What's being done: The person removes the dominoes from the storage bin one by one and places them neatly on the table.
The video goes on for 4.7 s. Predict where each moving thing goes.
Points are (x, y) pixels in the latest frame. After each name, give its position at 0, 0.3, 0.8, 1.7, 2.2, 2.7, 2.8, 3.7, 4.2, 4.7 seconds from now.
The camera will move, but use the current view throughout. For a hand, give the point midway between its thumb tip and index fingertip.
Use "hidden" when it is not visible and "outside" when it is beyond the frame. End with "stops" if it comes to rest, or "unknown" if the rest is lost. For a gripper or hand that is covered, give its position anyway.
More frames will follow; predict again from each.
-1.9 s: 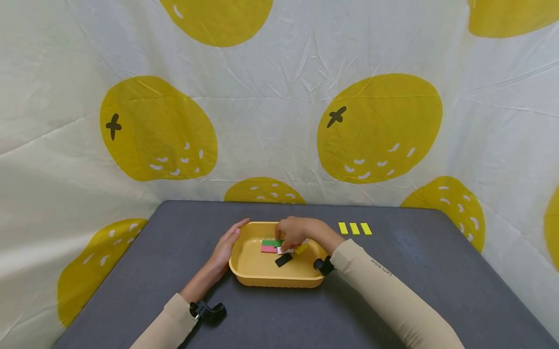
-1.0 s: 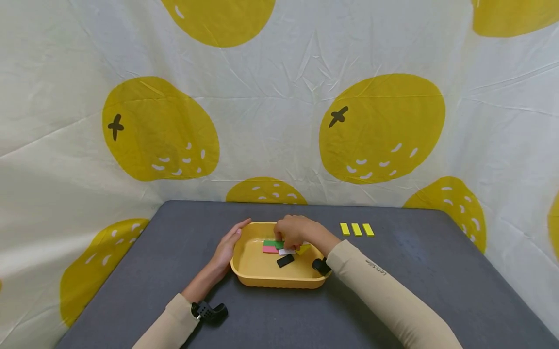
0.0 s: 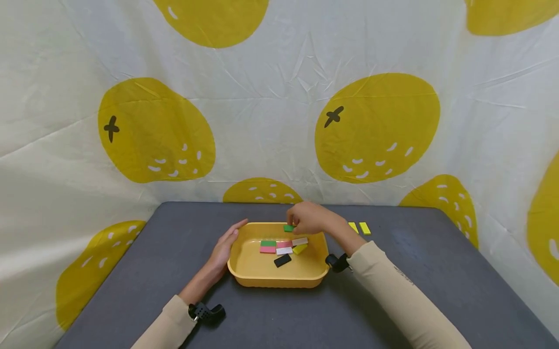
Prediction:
green domino: (288, 228) (299, 223) (317, 222) (349, 221) (363, 217) (373, 216) (374, 216) (377, 225) stops
right hand: (296, 233) (307, 228) (321, 225) (354, 223) (368, 219) (376, 217) (378, 218) (383, 226) stops

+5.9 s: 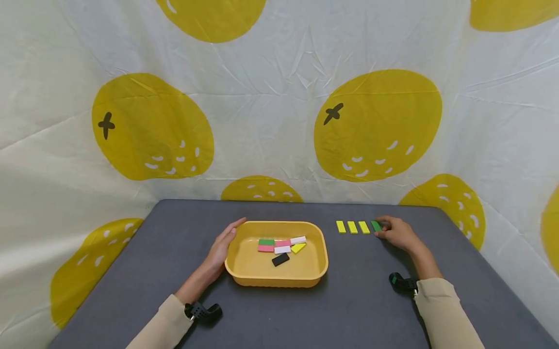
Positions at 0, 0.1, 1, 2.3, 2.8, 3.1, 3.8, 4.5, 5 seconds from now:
black domino: (280, 260) (280, 260) (280, 260) (280, 260) (280, 260) (280, 260) (280, 261) (282, 253) (293, 242)
right hand: (383, 228) (383, 228) (375, 210) (303, 236) (286, 250) (283, 258) (286, 264) (287, 258) (298, 248)

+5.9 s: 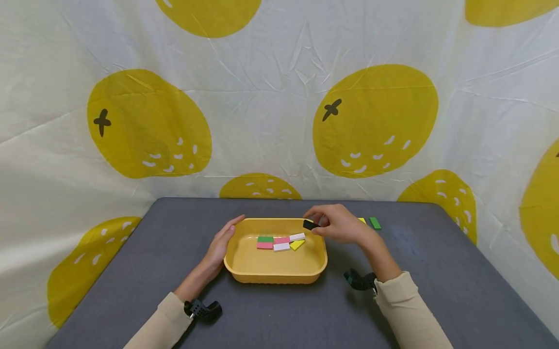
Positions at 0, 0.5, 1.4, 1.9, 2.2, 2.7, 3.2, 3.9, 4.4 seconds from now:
black domino: (310, 225) (315, 222) (327, 217) (337, 221) (339, 222) (343, 224) (345, 228) (344, 235) (345, 239)
right hand: (313, 227) (318, 226) (331, 220) (340, 225) (343, 225) (347, 227) (349, 231) (350, 238) (350, 242)

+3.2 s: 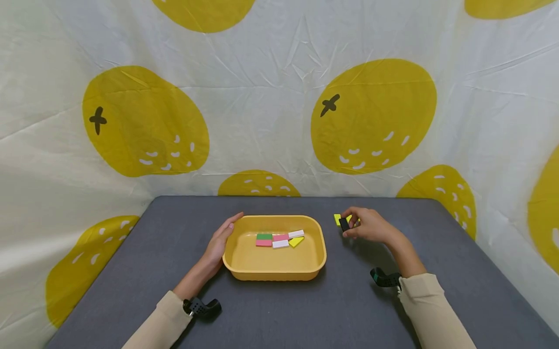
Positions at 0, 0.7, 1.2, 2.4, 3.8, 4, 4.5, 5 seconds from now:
black domino: (344, 225) (343, 231) (344, 235) (344, 237) stops
right hand: (348, 228) (349, 234) (349, 238) (349, 241) (328, 227) (315, 223) (285, 223) (272, 226)

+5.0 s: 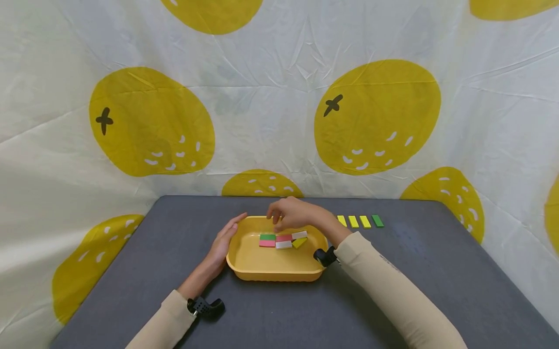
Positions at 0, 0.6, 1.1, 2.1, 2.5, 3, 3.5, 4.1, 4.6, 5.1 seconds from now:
white domino: (284, 244) (284, 244) (284, 244) (282, 245) (284, 247) (283, 250) (283, 249) (292, 236) (312, 228) (336, 228)
right hand: (276, 227) (281, 238) (286, 240) (291, 248) (289, 249) (287, 254) (288, 253) (296, 240) (317, 231) (342, 231)

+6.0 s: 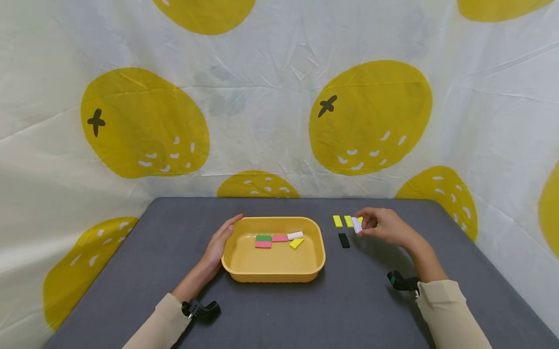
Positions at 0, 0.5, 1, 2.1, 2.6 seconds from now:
white domino: (356, 225) (359, 232) (358, 237) stops
right hand: (363, 228) (364, 234) (364, 240) stops

